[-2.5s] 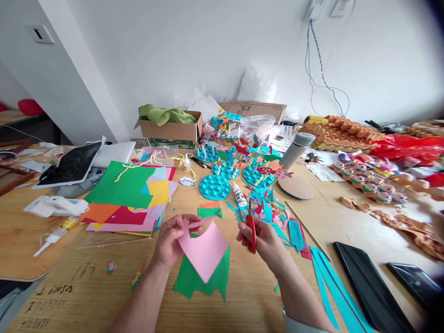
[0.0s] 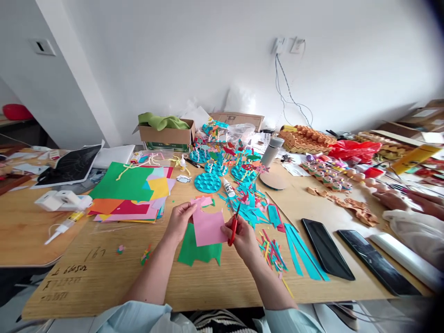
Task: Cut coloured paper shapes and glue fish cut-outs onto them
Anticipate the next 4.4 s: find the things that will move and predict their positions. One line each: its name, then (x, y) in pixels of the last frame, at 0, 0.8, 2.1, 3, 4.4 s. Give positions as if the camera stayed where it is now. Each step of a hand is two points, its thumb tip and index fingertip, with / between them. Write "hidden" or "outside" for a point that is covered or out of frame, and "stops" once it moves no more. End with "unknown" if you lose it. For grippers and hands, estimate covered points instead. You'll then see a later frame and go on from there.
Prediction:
red-handled scissors: (234, 225) (236, 205) (233, 213) (236, 215) (218, 223)
pink paper sheet: (209, 227) (211, 219) (205, 237) (205, 245) (200, 246)
left hand: (200, 204)/(200, 210) (207, 214)/(204, 218) (199, 225)/(193, 230) (199, 238)/(204, 239) (183, 210)/(186, 213)
right hand: (219, 227)/(229, 227) (223, 205)/(231, 206) (228, 213)/(235, 216) (228, 215)/(233, 217) (217, 220)/(221, 224)

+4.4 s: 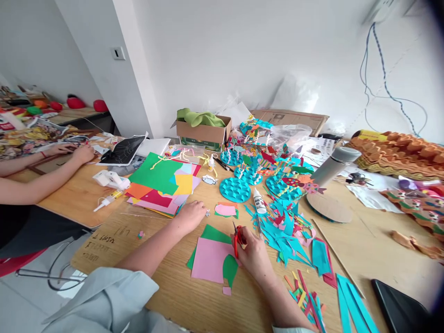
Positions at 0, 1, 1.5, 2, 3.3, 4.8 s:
red-handled scissors: (237, 240) (237, 234) (249, 229) stops
orange paper sheet: (138, 191) (138, 191) (138, 191) (138, 191) (138, 191) (147, 178)
green and yellow paper sheets: (163, 176) (163, 176) (163, 176) (165, 175) (157, 171) (172, 179)
left hand: (201, 213)/(204, 217) (173, 190)/(173, 183) (190, 195)/(188, 190) (193, 194)/(191, 188) (165, 159)/(164, 161) (138, 166)/(135, 166)
right hand: (236, 237)/(240, 244) (239, 234)/(240, 235) (248, 229)/(250, 232) (247, 230)/(249, 233) stops

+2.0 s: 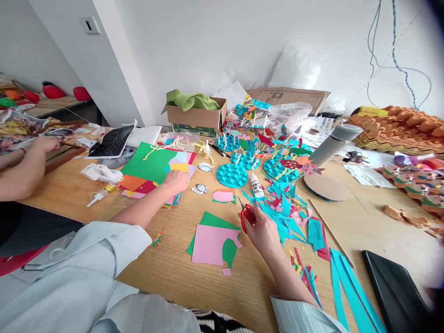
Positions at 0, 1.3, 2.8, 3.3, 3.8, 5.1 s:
red-handled scissors: (245, 215) (245, 215) (245, 214) (256, 217) (258, 217) (259, 215)
orange paper sheet: (132, 183) (132, 183) (137, 169) (179, 171) (225, 226) (226, 234)
green and yellow paper sheets: (157, 165) (147, 161) (162, 169) stops
left hand: (189, 183)/(187, 176) (155, 148)/(155, 150) (126, 157)/(123, 157) (158, 172)/(158, 167) (196, 228)/(207, 229) (203, 247)/(225, 246)
right hand: (245, 214)/(247, 217) (242, 214)/(244, 216) (241, 214)/(245, 218) (251, 210)/(247, 217) (244, 222)/(247, 216) (263, 208)/(246, 219)

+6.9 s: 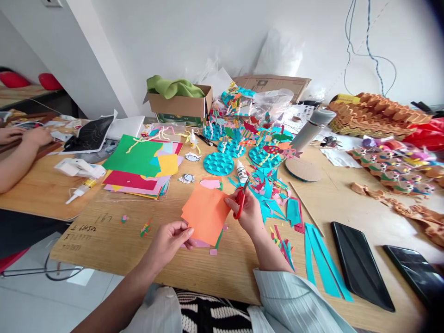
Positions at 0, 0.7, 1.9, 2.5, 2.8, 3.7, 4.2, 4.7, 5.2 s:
red-handled scissors: (241, 199) (244, 198) (237, 200) (236, 202) (239, 198) (235, 201) (237, 201) (233, 207) (237, 200)
orange paper sheet: (206, 214) (214, 221) (210, 229) (201, 212) (206, 209) (204, 210) (207, 213) (207, 220) (213, 216)
left hand: (195, 229)/(192, 239) (178, 214)/(183, 212) (182, 224)/(180, 213) (183, 209)/(179, 208) (187, 214)/(182, 208) (182, 216)/(178, 200) (184, 216)/(185, 203) (182, 220)/(188, 211) (183, 196)/(185, 191)
right hand: (224, 199)/(235, 198) (230, 199)/(239, 198) (222, 206)/(230, 204) (221, 210)/(229, 204) (222, 204)/(232, 202) (222, 206)/(229, 205) (222, 209)/(232, 207) (221, 215)/(231, 212) (229, 203)/(239, 205)

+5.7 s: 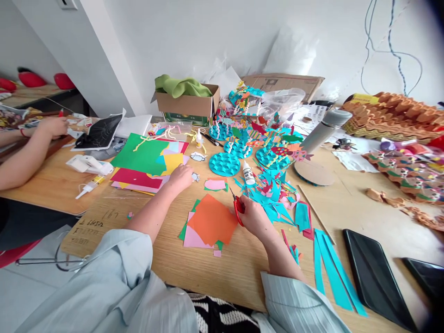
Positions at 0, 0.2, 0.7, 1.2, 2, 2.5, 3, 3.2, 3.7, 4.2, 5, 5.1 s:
red-handled scissors: (237, 205) (236, 206) (236, 206) (236, 206) (240, 207) (249, 202) (258, 204) (254, 206) (234, 210) (238, 200) stops
orange paper sheet: (213, 220) (213, 220) (213, 220) (213, 220) (212, 218) (214, 205) (218, 234) (216, 232) (216, 250) (215, 225) stops
black-outlined fish cut-out: (195, 177) (195, 177) (195, 177) (193, 179) (198, 214) (199, 206) (203, 221) (207, 229) (215, 224) (217, 205) stops
left hand: (196, 177)/(194, 173) (192, 178)/(194, 174) (191, 177)/(194, 176) (193, 179)/(189, 180) (199, 213)/(192, 213) (198, 205)/(194, 207) (200, 220)/(195, 218) (205, 228)/(202, 225) (215, 220)/(222, 198) (219, 209)/(219, 205) stops
right hand: (236, 207)/(240, 210) (236, 208)/(239, 210) (235, 208)/(238, 210) (235, 208)/(239, 211) (233, 213)/(236, 211) (233, 207)/(240, 203) (258, 221)/(241, 208) (258, 220)/(241, 210) (218, 227)/(232, 214) (220, 208)/(233, 203) stops

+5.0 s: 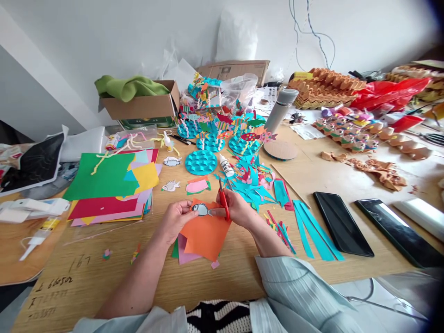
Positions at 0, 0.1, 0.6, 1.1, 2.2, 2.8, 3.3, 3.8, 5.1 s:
red-handled scissors: (224, 201) (224, 201) (223, 200) (218, 205) (205, 214) (221, 202) stops
orange paper sheet: (205, 232) (205, 232) (206, 234) (208, 243) (211, 251) stops
black-outlined fish cut-out: (202, 210) (202, 210) (202, 211) (202, 218) (196, 229) stops
left hand: (203, 213)/(200, 210) (203, 213)/(201, 210) (204, 212)/(203, 210) (200, 217)/(194, 214) (199, 254)/(202, 238) (202, 257)/(203, 238) stops
right hand: (209, 216)/(220, 204) (209, 215)/(219, 204) (208, 214)/(219, 204) (209, 220)/(217, 208) (207, 220)/(207, 217) (222, 203)/(228, 203) (226, 204)/(229, 204) stops

